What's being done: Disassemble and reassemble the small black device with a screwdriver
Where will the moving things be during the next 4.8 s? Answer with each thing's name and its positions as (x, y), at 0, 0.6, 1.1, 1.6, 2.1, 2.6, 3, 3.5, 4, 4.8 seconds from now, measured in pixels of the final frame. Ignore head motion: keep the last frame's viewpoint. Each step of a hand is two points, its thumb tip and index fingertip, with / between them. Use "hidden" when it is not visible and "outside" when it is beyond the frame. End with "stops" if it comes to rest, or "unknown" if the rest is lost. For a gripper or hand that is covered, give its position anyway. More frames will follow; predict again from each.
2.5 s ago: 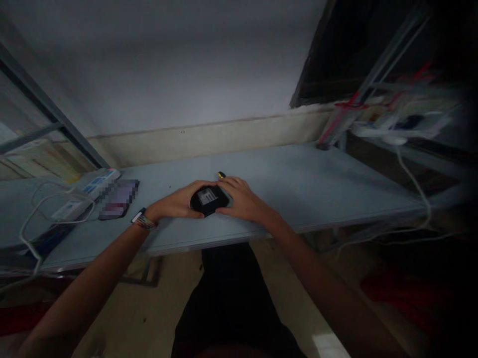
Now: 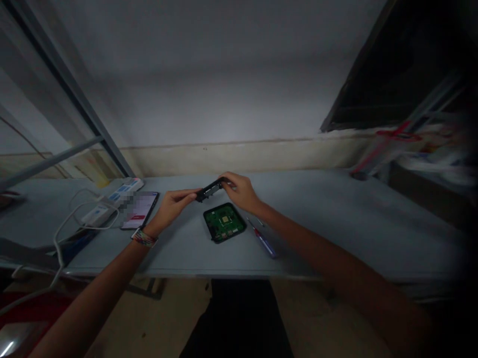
black device cover with label: (211, 188) (189, 196) (192, 204) (188, 191) (213, 188) (216, 192) (216, 192) (217, 192) (221, 189) (222, 191)
blue-handled screwdriver: (267, 246) (267, 246) (267, 246) (267, 246) (267, 246) (267, 246) (267, 246) (271, 248) (270, 244) (272, 236)
left hand: (200, 195)/(202, 192) (174, 199)/(181, 198) (174, 212)/(181, 205) (159, 203)/(167, 195) (201, 208)/(204, 195) (213, 226)/(219, 219) (212, 227)/(218, 223) (206, 201)/(210, 193) (212, 197)/(215, 191) (230, 238)/(227, 211)
right hand: (222, 184)/(217, 183) (192, 188)/(186, 188) (185, 198)/(188, 197) (192, 191)/(190, 189) (212, 179)/(216, 179) (221, 184)/(223, 179) (234, 192)/(233, 186) (252, 226)/(243, 209) (262, 217)/(249, 206) (271, 213)/(254, 203)

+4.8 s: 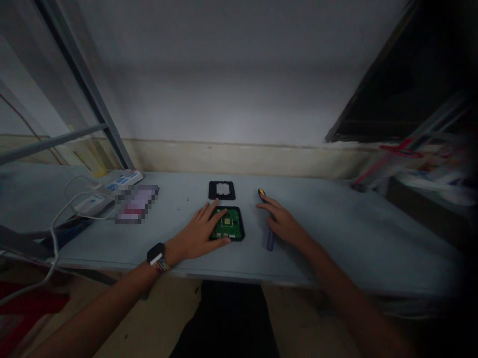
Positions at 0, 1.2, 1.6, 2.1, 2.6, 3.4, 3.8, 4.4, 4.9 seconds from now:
left hand: (229, 239)/(227, 211) (187, 184)/(194, 180) (187, 184)/(193, 180) (187, 184)/(191, 179) (187, 185)/(194, 180) (199, 190)/(206, 188) (202, 191)/(208, 188) (209, 186)/(211, 186) (215, 190)/(214, 184)
right hand: (271, 217)/(254, 206) (262, 183)/(256, 183) (261, 186)/(253, 185) (260, 187)/(252, 186) (255, 185)/(248, 187) (242, 192)/(235, 192) (241, 194)/(234, 193) stops

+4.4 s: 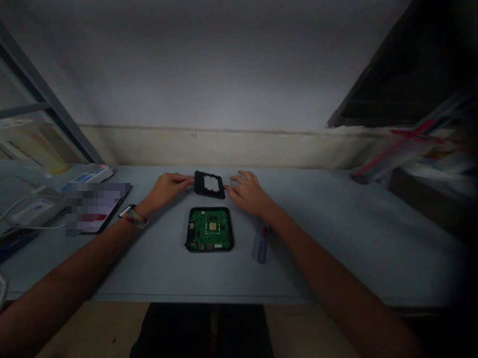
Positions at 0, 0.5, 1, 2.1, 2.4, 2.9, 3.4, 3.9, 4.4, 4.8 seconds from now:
black device cover with label: (209, 184) (210, 186) (214, 183) (209, 217) (206, 226) (205, 227) (204, 226) (196, 225) stops
left hand: (192, 182)/(195, 182) (199, 188)/(199, 179) (198, 184)/(198, 175) (169, 165)/(172, 166) (166, 170)/(169, 171) stops
right hand: (228, 190)/(224, 189) (226, 189)/(224, 191) (243, 161)/(235, 169) (208, 238)/(192, 204) (206, 249)/(190, 215) (206, 252)/(190, 216) (203, 238)/(190, 212) (193, 237)/(185, 211) stops

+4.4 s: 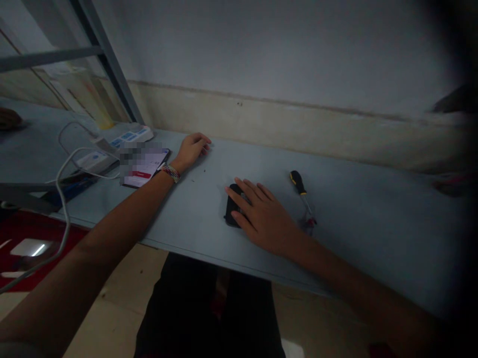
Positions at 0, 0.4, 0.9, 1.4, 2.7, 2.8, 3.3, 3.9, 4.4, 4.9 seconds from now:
black device cover with label: (236, 202) (237, 201) (250, 206) (236, 203) (245, 204) (246, 203) (245, 204) (250, 205) stops
black and yellow screwdriver: (298, 183) (298, 183) (298, 183) (298, 183) (298, 183) (298, 183) (298, 183) (299, 177) (342, 137) (238, 158)
right hand: (233, 211)/(226, 189) (232, 211)/(225, 189) (278, 167)/(264, 155) (231, 208)/(228, 186) (246, 194)/(250, 170) (248, 198)/(256, 173) (232, 214)/(239, 189) (295, 182)/(302, 178) (325, 144)/(335, 139) (227, 163)/(235, 155)

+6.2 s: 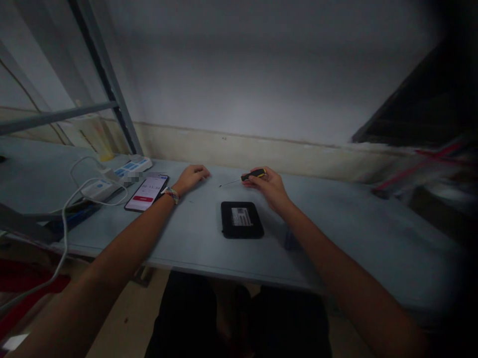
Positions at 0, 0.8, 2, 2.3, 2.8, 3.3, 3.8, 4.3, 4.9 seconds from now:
black and yellow screwdriver: (253, 175) (266, 177) (267, 176) (266, 173) (265, 174) (274, 173) (265, 178) stops
left hand: (208, 173)/(209, 177) (229, 188)/(226, 184) (229, 188)/(226, 186) (226, 189)/(226, 186) (228, 190)/(229, 184) (230, 197)/(230, 197) (233, 204)/(232, 200) stops
right hand: (247, 176)/(253, 173) (255, 177)/(261, 175) (258, 176)/(260, 171) (264, 171)/(266, 171) (264, 170)/(267, 171) (271, 170)/(271, 165) (260, 177)/(261, 169) (262, 176)/(263, 169) (264, 174)/(265, 167)

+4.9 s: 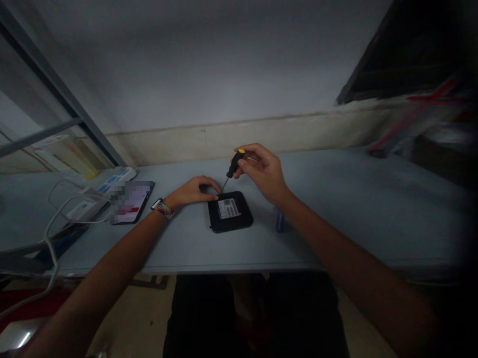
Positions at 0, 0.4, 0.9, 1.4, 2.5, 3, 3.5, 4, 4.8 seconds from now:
right hand: (235, 161)/(238, 153) (236, 159)/(239, 151) (236, 162)/(238, 152) (235, 162)/(238, 152) (234, 164)/(237, 154) (233, 166)/(235, 155) (232, 166)/(234, 156) (232, 166)/(234, 155) (230, 170)/(231, 159)

